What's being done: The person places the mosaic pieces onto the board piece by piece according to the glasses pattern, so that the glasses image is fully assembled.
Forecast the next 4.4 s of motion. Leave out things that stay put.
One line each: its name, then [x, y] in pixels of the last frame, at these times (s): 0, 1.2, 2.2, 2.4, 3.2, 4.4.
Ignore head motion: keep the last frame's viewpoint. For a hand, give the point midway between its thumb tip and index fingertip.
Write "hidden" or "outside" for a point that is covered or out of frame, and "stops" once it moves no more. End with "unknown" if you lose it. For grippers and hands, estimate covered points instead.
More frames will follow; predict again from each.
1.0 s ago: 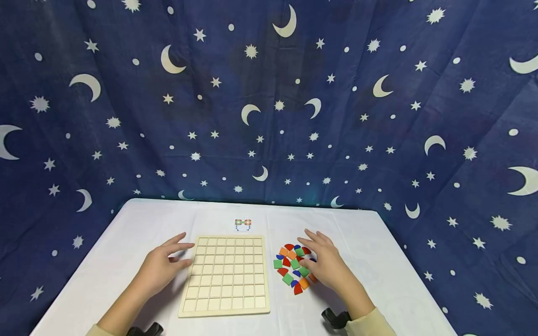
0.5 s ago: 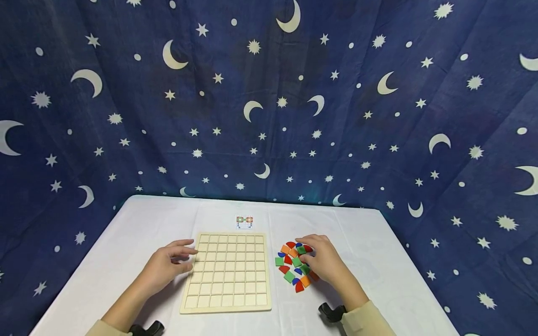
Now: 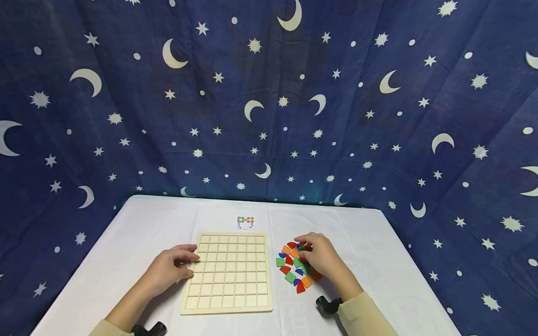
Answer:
orange square tile: [294, 253] [292, 252] [289, 249] [284, 248] [252, 247] [251, 247]
right hand: [297, 249] [294, 254] [293, 249] [287, 247] [254, 245] [253, 249]

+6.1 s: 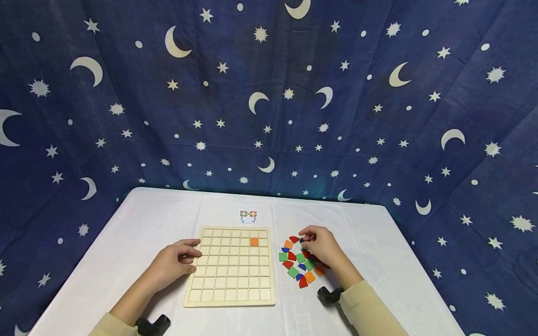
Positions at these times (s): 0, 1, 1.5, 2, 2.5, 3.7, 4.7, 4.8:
red quarter-circle tile: hidden [311, 242] [309, 242] [296, 240] [274, 241] [262, 241] stops
right hand: [302, 241] [312, 245] [311, 242] [297, 240] [276, 241] [262, 244] [292, 246] [297, 247]

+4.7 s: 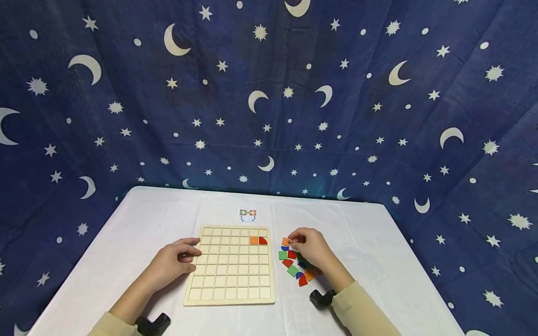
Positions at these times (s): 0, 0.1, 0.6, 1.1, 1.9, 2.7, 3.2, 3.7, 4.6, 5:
orange square tile: [319, 269] [319, 269] [319, 269] [319, 269] [318, 270] [301, 260] [277, 252] [265, 249] stops
right hand: [291, 244] [297, 245] [311, 249] [320, 260] [321, 271] [304, 260] [281, 251] [269, 248] [265, 251] [265, 252]

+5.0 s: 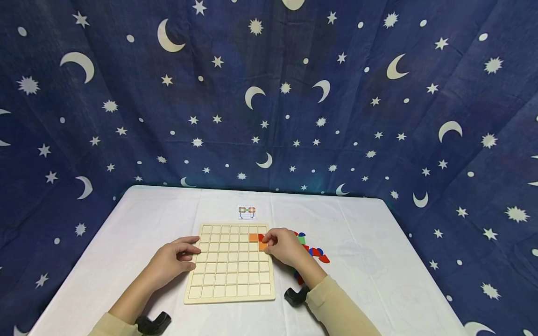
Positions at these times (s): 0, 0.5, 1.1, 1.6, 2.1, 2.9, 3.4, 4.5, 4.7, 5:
red quarter-circle tile: [291, 251] [291, 251] [291, 251] [291, 251] [291, 250] [285, 252] [268, 255] [263, 256] stops
right hand: [264, 249] [276, 246] [302, 252] [290, 252] [290, 252] [286, 250] [270, 253] [264, 257] stops

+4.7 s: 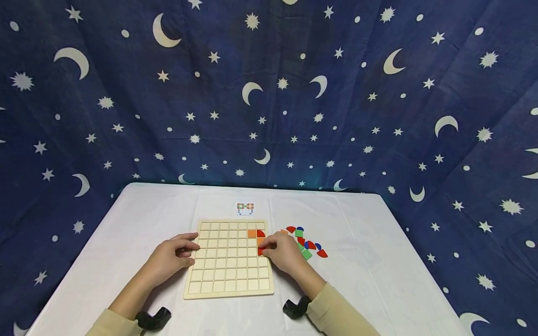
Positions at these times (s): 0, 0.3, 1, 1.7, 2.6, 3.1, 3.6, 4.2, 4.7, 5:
orange square tile: [283, 233] [283, 233] [283, 233] [284, 233] [277, 236] [256, 246] [252, 251] stops
right hand: [261, 252] [262, 251] [291, 248] [285, 236] [279, 235] [259, 245] [254, 250] [252, 254] [255, 253] [268, 251]

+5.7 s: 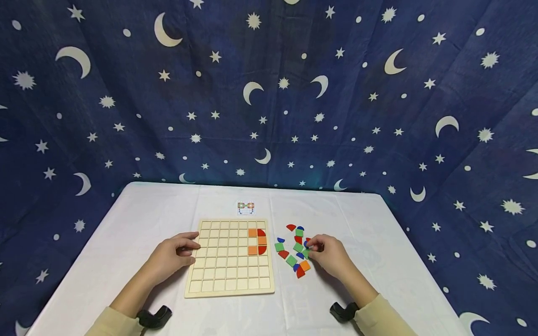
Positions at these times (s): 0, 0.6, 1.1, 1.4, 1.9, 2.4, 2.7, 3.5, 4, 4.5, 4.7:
red quarter-circle tile: [322, 252] [322, 251] [317, 250] [301, 248] [263, 247] [246, 248] stops
right hand: [310, 253] [324, 255] [318, 253] [303, 250] [267, 248] [248, 248] [245, 251] [254, 251] [288, 255] [308, 266] [307, 269]

